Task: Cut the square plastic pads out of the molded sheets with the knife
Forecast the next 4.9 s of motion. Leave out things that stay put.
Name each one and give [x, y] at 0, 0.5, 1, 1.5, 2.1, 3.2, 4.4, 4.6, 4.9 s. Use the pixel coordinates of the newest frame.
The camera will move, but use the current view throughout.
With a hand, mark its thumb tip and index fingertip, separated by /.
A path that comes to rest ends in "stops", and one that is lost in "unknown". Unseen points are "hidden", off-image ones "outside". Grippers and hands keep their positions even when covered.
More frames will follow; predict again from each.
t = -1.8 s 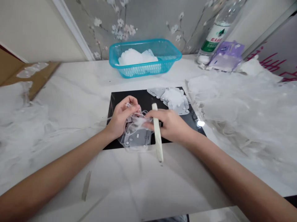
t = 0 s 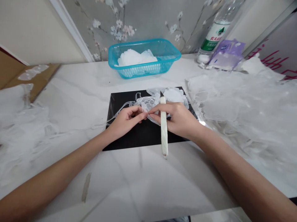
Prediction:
white-handled craft knife: [164, 126] [202, 99] [193, 105] [184, 113] [181, 119] [177, 113] [189, 102] [209, 98] [170, 129]
translucent molded plastic sheet with stringy edges: [151, 108] [155, 109] [151, 111] [150, 110] [150, 109] [150, 111] [151, 111] [156, 113] [152, 114]
left hand: [149, 114]/[146, 119] [148, 119]/[147, 114] [147, 117]/[147, 113] [147, 121]/[149, 115] [147, 122]/[148, 117] [148, 124]/[149, 118] [145, 117]/[147, 110] [146, 115]/[147, 110] [148, 116]/[148, 110]
right hand: [152, 116]/[149, 117] [181, 83]/[162, 91] [159, 100]/[161, 112] [151, 110]/[159, 121] [149, 113]/[160, 122] [147, 113]/[158, 124] [156, 106]/[165, 118] [174, 85]/[165, 93] [151, 109]/[151, 112]

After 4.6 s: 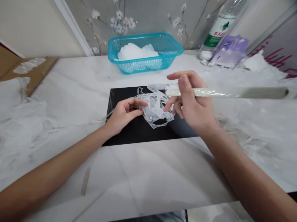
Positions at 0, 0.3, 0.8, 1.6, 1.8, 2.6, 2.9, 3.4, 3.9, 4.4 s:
white-handled craft knife: [211, 93] [170, 125] [161, 128] [168, 121] [166, 124] [166, 124] [165, 123] [164, 118] [165, 117] [165, 116]
translucent molded plastic sheet with stringy edges: [155, 109] [152, 110] [150, 106] [151, 104] [150, 104] stops
left hand: [146, 111]/[147, 106] [148, 112]/[147, 106] [148, 114]/[146, 106] [141, 115]/[138, 110] [142, 115]/[140, 110] [151, 110]/[145, 118] [150, 112]/[145, 119] [145, 112]/[143, 117] stops
right hand: [176, 79]/[166, 88] [151, 104]/[151, 108] [151, 112]/[151, 113] [160, 107]/[160, 109] [159, 110]/[159, 111] [154, 112]/[154, 110] [155, 110]/[156, 112] [156, 107]/[158, 108] [156, 105]/[159, 107] [159, 104]/[160, 106]

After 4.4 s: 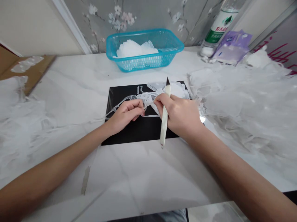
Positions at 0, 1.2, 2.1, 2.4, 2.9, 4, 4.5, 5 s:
white-handled craft knife: [165, 115] [200, 103] [201, 73] [192, 90] [187, 92] [183, 97] [182, 107] [181, 107]
translucent molded plastic sheet with stringy edges: [148, 101] [144, 113] [147, 120] [146, 121] [145, 122] [145, 124] stops
left hand: [144, 110]/[141, 116] [141, 104]/[134, 97] [145, 115]/[147, 114] [146, 116]/[149, 105] [146, 121]/[152, 106] [147, 125]/[153, 110] [147, 125]/[154, 110] [148, 126]/[156, 111]
right hand: [159, 102]/[160, 105] [158, 101]/[155, 95] [164, 96]/[161, 100] [153, 107]/[148, 107] [153, 110]/[148, 110] [150, 112]/[145, 112] [148, 113]/[141, 117] [148, 113]/[140, 117]

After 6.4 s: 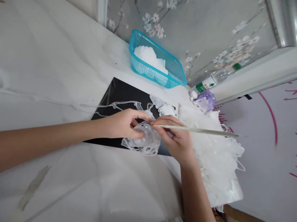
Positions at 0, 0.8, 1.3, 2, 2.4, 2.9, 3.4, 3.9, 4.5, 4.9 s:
white-handled craft knife: [191, 129] [189, 125] [196, 124] [189, 125] [191, 125] [186, 125] [185, 125] [190, 119] [177, 127] [199, 121]
right hand: [155, 126]/[150, 127] [156, 127]/[150, 129] [158, 126]/[153, 129] [155, 127]/[150, 128] [155, 126]/[151, 128] [153, 127]/[147, 127] [152, 126]/[147, 127] [156, 124]/[152, 126] [151, 129]/[146, 132] [160, 126]/[155, 129]

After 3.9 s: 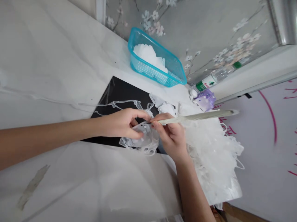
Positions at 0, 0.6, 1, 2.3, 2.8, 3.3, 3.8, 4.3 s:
white-handled craft knife: [189, 118] [177, 126] [199, 120] [173, 126] [189, 118] [178, 117] [184, 117] [192, 119]
left hand: [144, 138]/[154, 127] [143, 137]/[155, 127] [144, 137]/[155, 125] [142, 136]/[154, 124] [142, 136]/[156, 123] [142, 136]/[156, 120] [149, 128]/[152, 116] [151, 126]/[147, 126]
right hand: [155, 123]/[151, 125] [150, 128]/[146, 131] [159, 125]/[154, 128] [151, 127]/[146, 130] [157, 126]/[154, 128] [154, 127]/[152, 131] [157, 126]/[155, 130] [157, 127]/[155, 132]

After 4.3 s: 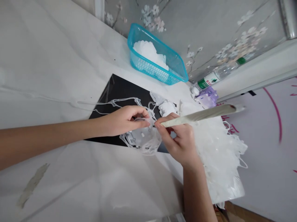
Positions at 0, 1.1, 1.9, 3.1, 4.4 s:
white-handled craft knife: [194, 117] [190, 119] [177, 113] [184, 116] [163, 145]
translucent molded plastic sheet with stringy edges: [144, 134] [146, 132] [144, 125] [144, 126] [140, 123]
left hand: [151, 125]/[147, 125] [153, 124]/[152, 119] [139, 104]/[143, 107] [147, 116]/[143, 117] [148, 105]/[140, 107]
right hand: [158, 126]/[155, 130] [162, 123]/[160, 128] [160, 129]/[160, 135] [159, 142]/[159, 146] [155, 125]/[152, 127]

